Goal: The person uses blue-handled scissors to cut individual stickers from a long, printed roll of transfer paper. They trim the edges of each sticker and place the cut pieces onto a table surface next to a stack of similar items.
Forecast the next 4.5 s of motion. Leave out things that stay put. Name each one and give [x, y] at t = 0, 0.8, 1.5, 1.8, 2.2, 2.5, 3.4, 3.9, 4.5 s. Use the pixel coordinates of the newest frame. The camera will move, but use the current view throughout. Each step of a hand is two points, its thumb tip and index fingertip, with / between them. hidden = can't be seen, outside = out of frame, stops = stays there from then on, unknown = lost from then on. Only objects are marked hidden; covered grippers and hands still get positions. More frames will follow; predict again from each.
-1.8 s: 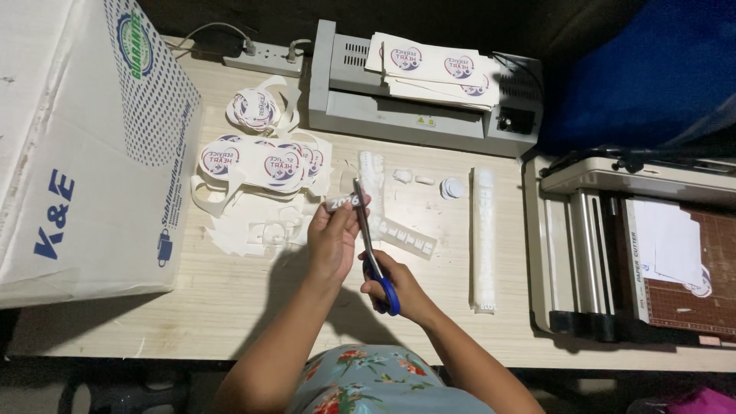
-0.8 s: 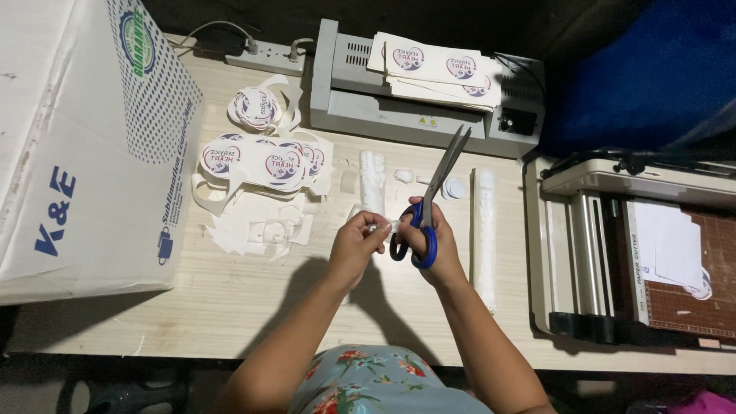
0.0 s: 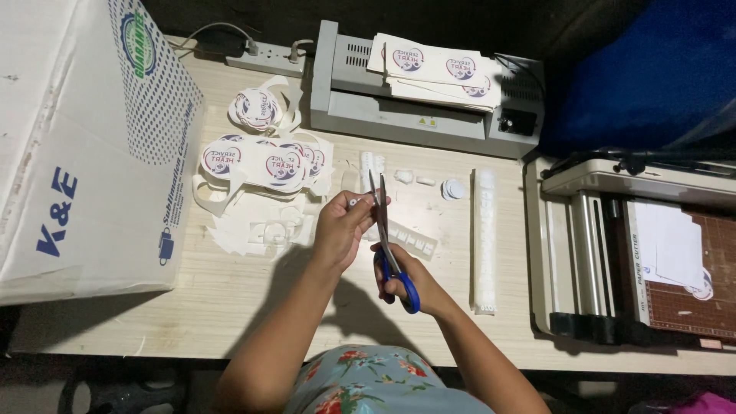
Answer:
blue-handled scissors: [385, 247] [380, 249] [455, 241] [467, 228] [455, 230] [453, 231] [454, 230] [449, 225] [403, 215]
small 2026 sticker: [361, 201] [356, 200] [341, 194] [387, 178] [407, 174] [418, 177] [406, 168] stops
translucent COMPLETER strip: [408, 238] [408, 238] [408, 238] [408, 238] [408, 238] [408, 238] [408, 238] [408, 238] [374, 223]
left hand: [367, 199]/[368, 201] [362, 197]/[362, 199] [337, 191]/[338, 188] [391, 183]/[384, 177] [403, 171]/[408, 173] [407, 177]/[411, 180] [401, 206]/[395, 194] [353, 203]/[356, 198] [378, 274]/[376, 258]
right hand: [393, 288]/[369, 251] [367, 276]/[366, 255] [431, 251]/[449, 240] [446, 237]/[469, 229] [438, 238]/[464, 227] [434, 238]/[462, 227] [434, 239]/[462, 225] [435, 234]/[459, 219] [400, 236]/[408, 209]

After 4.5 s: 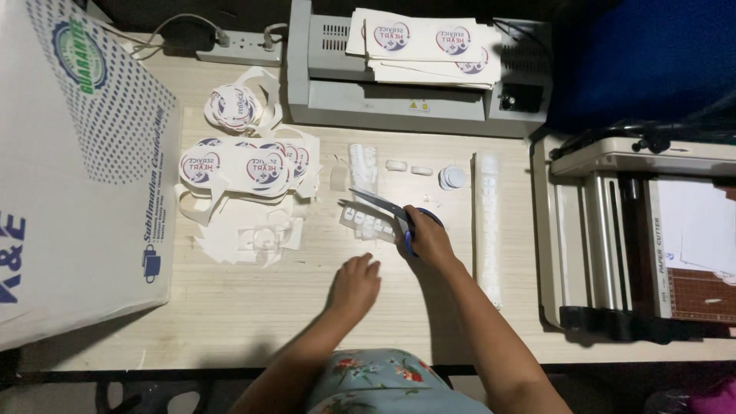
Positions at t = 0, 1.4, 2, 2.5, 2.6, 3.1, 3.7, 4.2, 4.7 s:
blue-handled scissors: [401, 214] [400, 267] [388, 263] [393, 261] [391, 261] [394, 262] [396, 261] [400, 256] [407, 251]
translucent COMPLETER strip: [370, 225] [346, 168] [353, 166] [364, 175] [364, 177] [371, 188] [380, 186] [388, 194] [396, 199]
left hand: [377, 278]/[374, 261] [361, 194]/[360, 146] [374, 208]/[373, 154] [381, 220]/[385, 166] [381, 219]/[383, 165] [378, 223]/[378, 169] [380, 236]/[390, 197] [387, 253]/[395, 214] [388, 259]/[401, 227]
right hand: [399, 236]/[407, 207] [401, 315]/[387, 255] [391, 307]/[373, 262] [381, 295]/[378, 264] [379, 293]/[379, 264] [382, 291]/[381, 265] [381, 287]/[382, 263] [385, 278]/[383, 256] [392, 268]/[390, 250]

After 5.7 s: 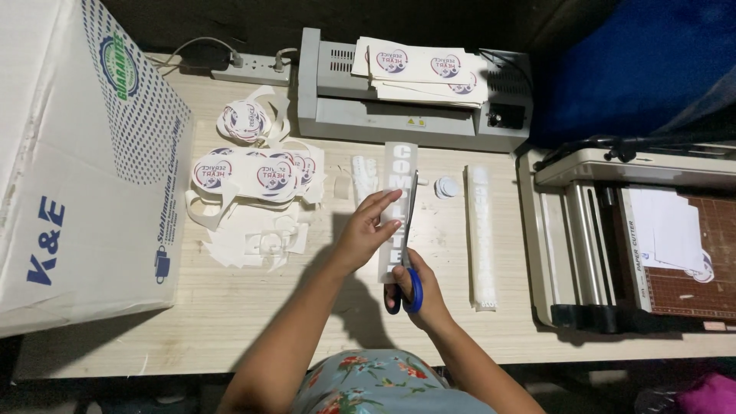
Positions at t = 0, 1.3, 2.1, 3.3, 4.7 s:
blue-handled scissors: [406, 250] [334, 234] [448, 196] [444, 216] [418, 246]
translucent COMPLETER strip: [397, 213] [319, 240] [410, 240] [409, 200] [397, 165]
left hand: [400, 226]/[401, 191] [321, 249]/[318, 220] [346, 211]/[355, 197] [413, 218]/[409, 193] [409, 198]/[403, 160]
right hand: [397, 265]/[387, 252] [327, 244]/[323, 245] [432, 221]/[435, 198] [419, 235]/[428, 215] [408, 270]/[404, 252]

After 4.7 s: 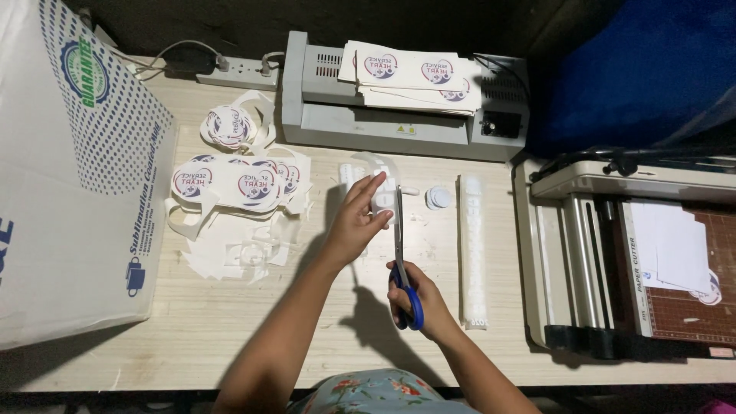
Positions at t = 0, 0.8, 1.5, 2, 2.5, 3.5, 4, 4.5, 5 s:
blue-handled scissors: [400, 265] [404, 261] [409, 250] [407, 248] [408, 249] [464, 246] [452, 249] [440, 247] [411, 243]
translucent COMPLETER strip: [379, 179] [391, 197] [399, 214] [399, 224] [396, 241] [438, 288] [406, 304] [384, 251] [356, 213]
left hand: [391, 214]/[386, 174] [391, 241]/[391, 202] [391, 277]/[400, 236] [394, 281]/[398, 243] [392, 294]/[391, 257] [389, 305]/[397, 290] [320, 316]/[334, 304] [309, 294]/[297, 273] [361, 220]/[362, 224]
right hand: [387, 290]/[387, 269] [391, 281]/[387, 267] [395, 261]/[391, 249] [396, 259]/[391, 249] [395, 257]/[391, 251] [441, 261]/[447, 248] [429, 262]/[436, 254] [423, 238]/[422, 239] [388, 246]/[401, 239]

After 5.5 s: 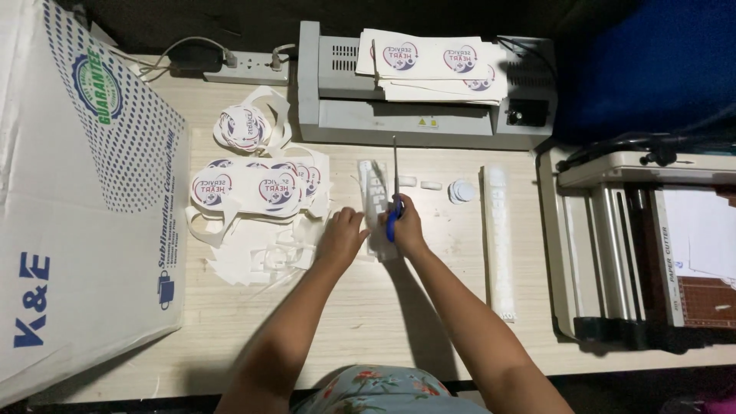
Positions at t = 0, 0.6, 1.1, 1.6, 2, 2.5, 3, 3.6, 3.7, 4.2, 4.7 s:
blue-handled scissors: [396, 200] [407, 204] [498, 222] [500, 228] [520, 232] [511, 220] [473, 181] [431, 199] [427, 233] [418, 279] [418, 277]
translucent COMPLETER 2026 strip: [499, 243] [499, 243] [499, 243] [499, 243] [506, 231] [491, 228] [400, 269] [301, 217] [299, 216] [309, 225] [310, 230]
left hand: [366, 231]/[362, 216] [363, 220]/[364, 203] [435, 237]/[432, 216] [480, 266]/[481, 242] [491, 253]/[495, 239] [487, 230]/[479, 218] [393, 251]/[401, 246] [389, 199]/[383, 184] [380, 191]/[375, 178] [399, 204]/[395, 193] [401, 203]/[403, 195]
right hand: [382, 215]/[393, 197] [400, 221]/[412, 202] [490, 240]/[505, 222] [488, 239]/[507, 227] [496, 239]/[520, 232] [491, 229]/[503, 212] [452, 206]/[463, 175] [405, 224]/[416, 190] [408, 271]/[413, 219] [419, 330]/[398, 268] [400, 313]/[401, 274]

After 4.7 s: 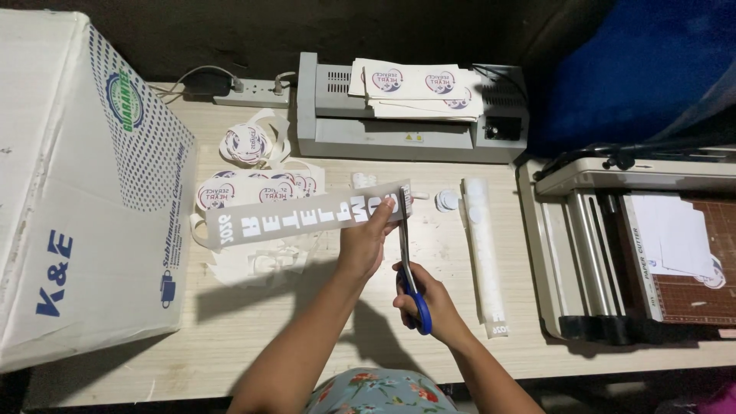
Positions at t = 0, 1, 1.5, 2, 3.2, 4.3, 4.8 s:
blue-handled scissors: [407, 269] [437, 256] [457, 200] [472, 203] [392, 266] [396, 209] [413, 196]
translucent COMPLETER 2026 strip: [309, 215] [317, 215] [321, 235] [361, 275] stops
small KINDER sticker: hidden hidden [420, 226] [428, 213] [366, 209] [343, 224] [375, 237]
left hand: [389, 200]/[391, 195] [384, 211]/[384, 212] [387, 228]/[390, 227] [408, 283]/[419, 298] [373, 206]/[374, 209] [352, 222]/[356, 215] [372, 236]/[386, 229]
right hand: [391, 299]/[392, 270] [419, 283]/[419, 254] [430, 214]/[442, 197] [445, 209]/[460, 194] [388, 304]/[374, 265] [391, 242]/[378, 207] [391, 228]/[391, 196]

